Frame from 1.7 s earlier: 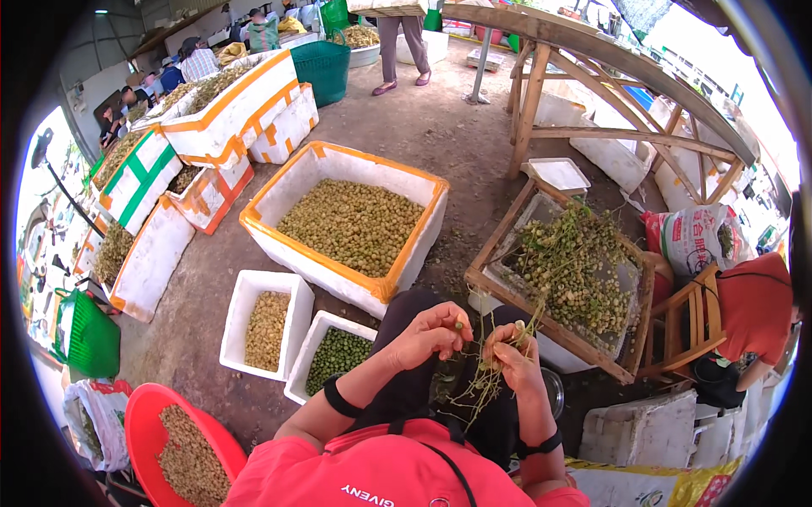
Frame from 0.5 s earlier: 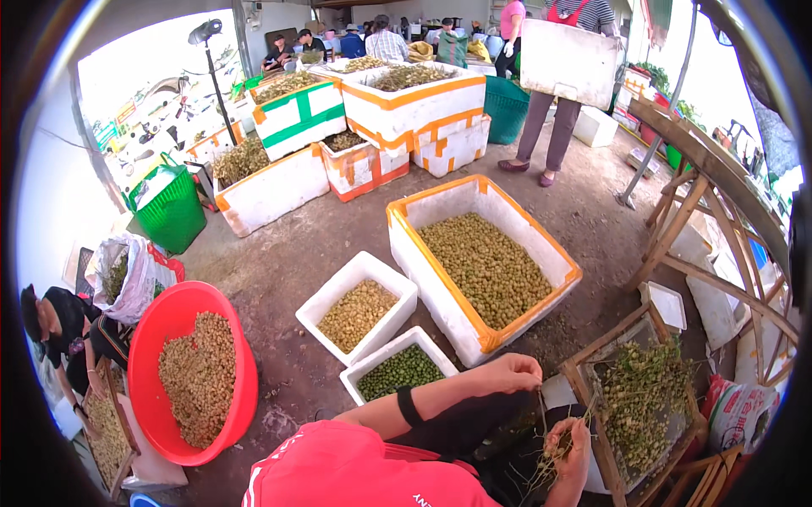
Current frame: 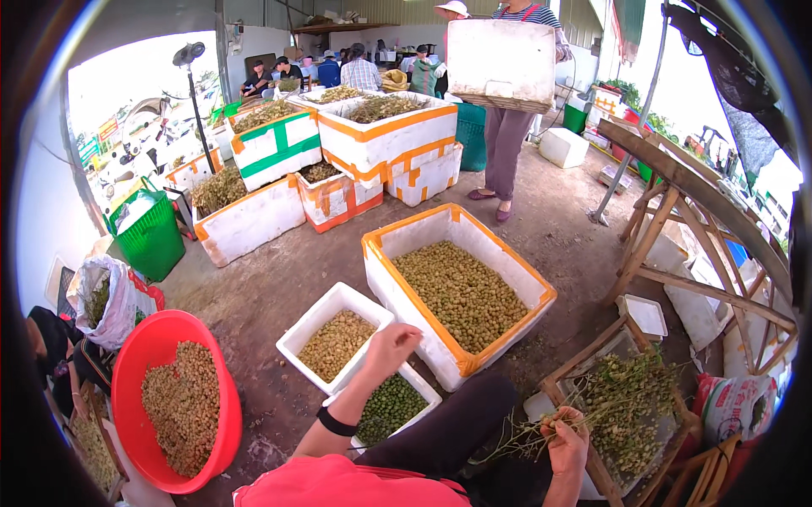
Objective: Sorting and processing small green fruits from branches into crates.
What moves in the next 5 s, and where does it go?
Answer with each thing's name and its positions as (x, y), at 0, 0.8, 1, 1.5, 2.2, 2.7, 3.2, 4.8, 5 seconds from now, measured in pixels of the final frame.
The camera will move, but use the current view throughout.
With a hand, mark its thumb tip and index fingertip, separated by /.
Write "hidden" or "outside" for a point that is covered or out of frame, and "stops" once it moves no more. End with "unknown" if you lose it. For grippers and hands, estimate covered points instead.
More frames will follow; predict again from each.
thin twiggy fruit branch: (538, 433) (541, 427) (551, 432) (540, 441) (551, 446) (550, 448) (550, 451) (559, 462) (561, 466)
left hand: (418, 345)/(417, 339) (538, 425)/(549, 416) (539, 426)/(549, 420) (532, 421)/(542, 416) (495, 374)/(504, 366) (352, 330)/(351, 322) (328, 344)/(328, 338) (320, 364)/(325, 368) (313, 356)/(318, 357)
right hand: (564, 419)/(567, 411) (560, 425)/(563, 417) (559, 427)/(564, 420) (549, 431)/(553, 426) (577, 436)/(582, 433) (577, 434)/(581, 427) (580, 433)/(583, 427) (579, 442)/(576, 443) (578, 448)/(579, 449)

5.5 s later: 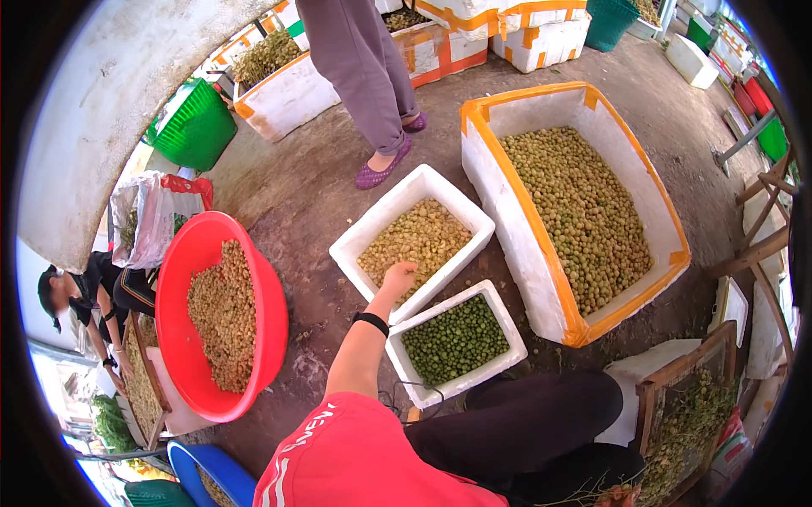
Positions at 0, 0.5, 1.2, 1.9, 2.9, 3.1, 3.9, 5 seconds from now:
thin twiggy fruit branch: (601, 494) hidden hidden (625, 498) (650, 486) (640, 488) (637, 478) (624, 496)
left hand: (410, 276)/(414, 269) (426, 276)/(429, 275) (437, 257)/(433, 259) (585, 256)/(590, 249) (636, 488)/(648, 480) (634, 491)/(645, 479) (633, 481)/(654, 470) (634, 482)/(638, 476)
right hand: (633, 494)/(628, 485) (650, 473)/(646, 467) (646, 477)/(648, 470) (652, 503)/(661, 493) (664, 489)/(672, 484) (662, 484)/(669, 480) (657, 474)/(665, 472) (653, 488)/(654, 486)

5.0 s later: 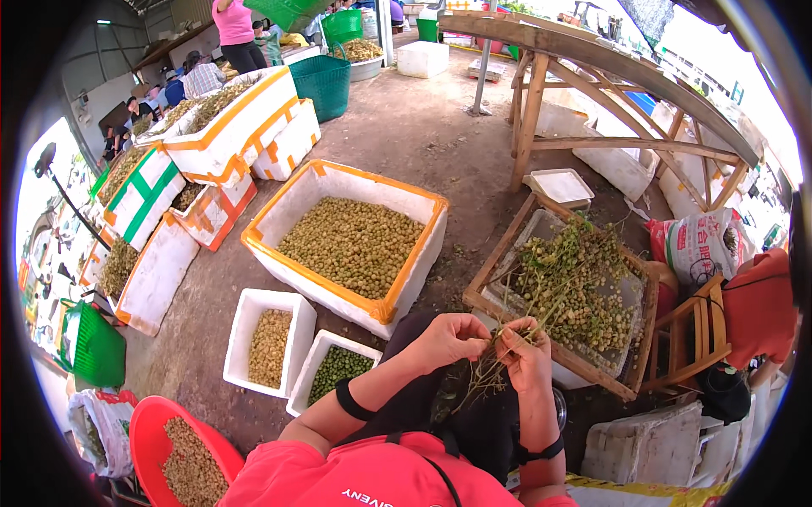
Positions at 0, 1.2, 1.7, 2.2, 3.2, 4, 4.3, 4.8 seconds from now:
thin twiggy fruit branch: (492, 359) (585, 330) (622, 332) hidden hidden hidden hidden hidden
fruit sprig with a green leaf: hidden hidden hidden (619, 317) (519, 321) (506, 321) (509, 322) (502, 325)
left hand: (483, 344)/(485, 339) (349, 331)/(351, 323) (358, 347)/(358, 338) (370, 344)/(372, 336) (513, 303)/(522, 296) (478, 318)/(488, 310) (470, 321)/(480, 311) (484, 332)/(485, 328)
right hand: (510, 331)/(513, 330) (589, 330)/(594, 316) (605, 339)/(619, 336) (617, 323)/(619, 315) (523, 306)/(518, 311) (524, 300)/(518, 301) (527, 302)/(519, 305) (519, 304)/(512, 309)

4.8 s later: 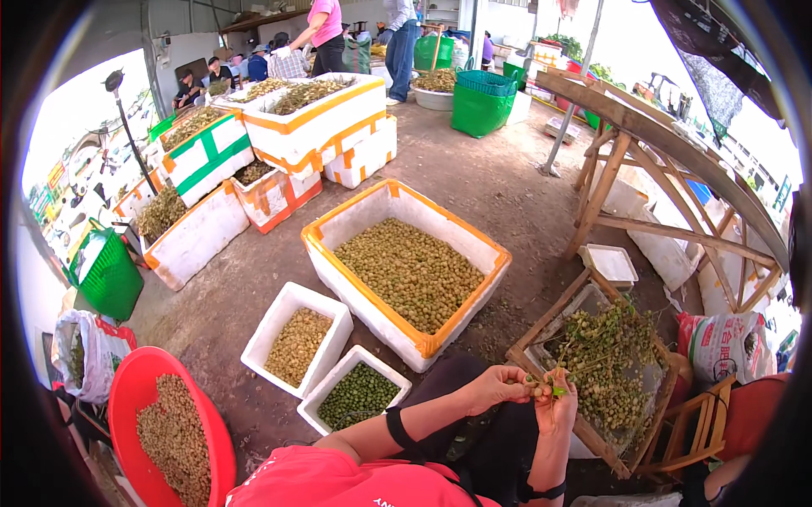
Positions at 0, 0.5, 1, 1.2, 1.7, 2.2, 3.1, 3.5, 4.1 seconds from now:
fruit sprig with a green leaf: (546, 385) (548, 377) (543, 367) (534, 367) (545, 374) (532, 381) (531, 378) (523, 383) (508, 394)
left hand: (530, 389)/(530, 385) (477, 348)/(484, 339) (441, 304)/(433, 292) (515, 368)/(516, 364) (515, 375)/(515, 371) (523, 397)/(524, 391) (481, 338)/(482, 322) (501, 370)/(510, 364) (507, 385)/(504, 384)
right hand: (565, 370)/(557, 373) (563, 366)/(559, 367) (559, 359)/(552, 359) (554, 363)/(549, 362) (557, 365)/(555, 362) (542, 373)/(544, 368) (539, 371)/(538, 365) (533, 376)/(536, 372) (513, 391)/(513, 384)

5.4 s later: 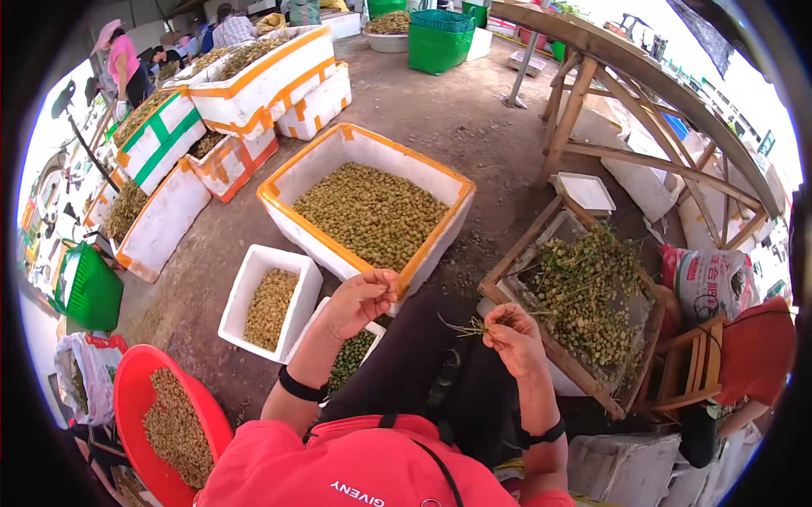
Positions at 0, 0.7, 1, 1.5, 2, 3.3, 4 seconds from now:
fruit sprig with a green leaf: (475, 328) (620, 362) (637, 371) hidden hidden hidden hidden
bushy dry fruit branch: hidden hidden hidden (572, 289) (617, 287) (518, 277) (527, 301)
left hand: (380, 287)/(390, 280) (314, 330)/(318, 326) (319, 322)/(319, 318) (336, 320)/(336, 314) (402, 299)/(408, 298) (393, 308)/(399, 284) (358, 270)/(355, 259)
right hand: (496, 326)/(500, 317) (626, 365)/(628, 352) (634, 369)/(640, 361) (568, 306)/(566, 293) (623, 304)/(624, 312) (519, 301)/(522, 322) (524, 307)/(532, 306)

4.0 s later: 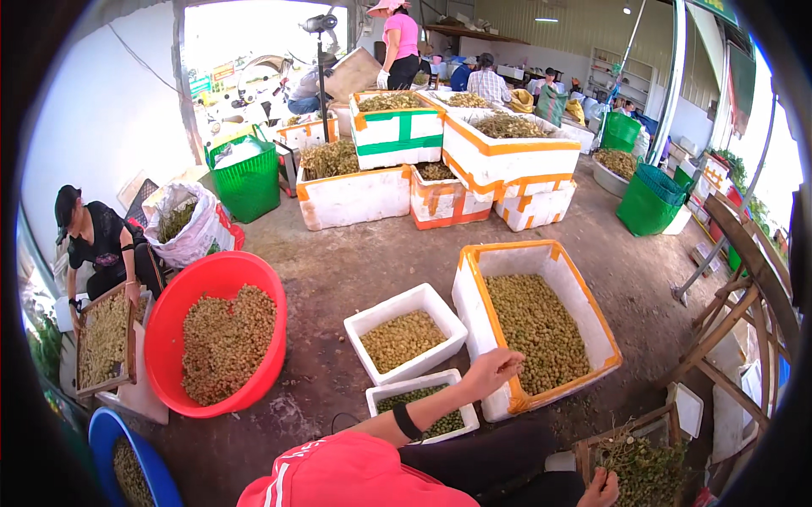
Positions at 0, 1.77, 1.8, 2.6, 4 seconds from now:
bushy dry fruit branch: (606, 466) (587, 448) (588, 447) (586, 462) outside
left hand: (515, 371)/(519, 362) (546, 411)/(560, 416) (550, 416)/(563, 419) (557, 446)/(566, 447) (384, 326)/(378, 320)
right hand: (604, 469)/(605, 472) (573, 465)/(551, 477) (573, 466)/(550, 479) (575, 483)/(550, 497) outside

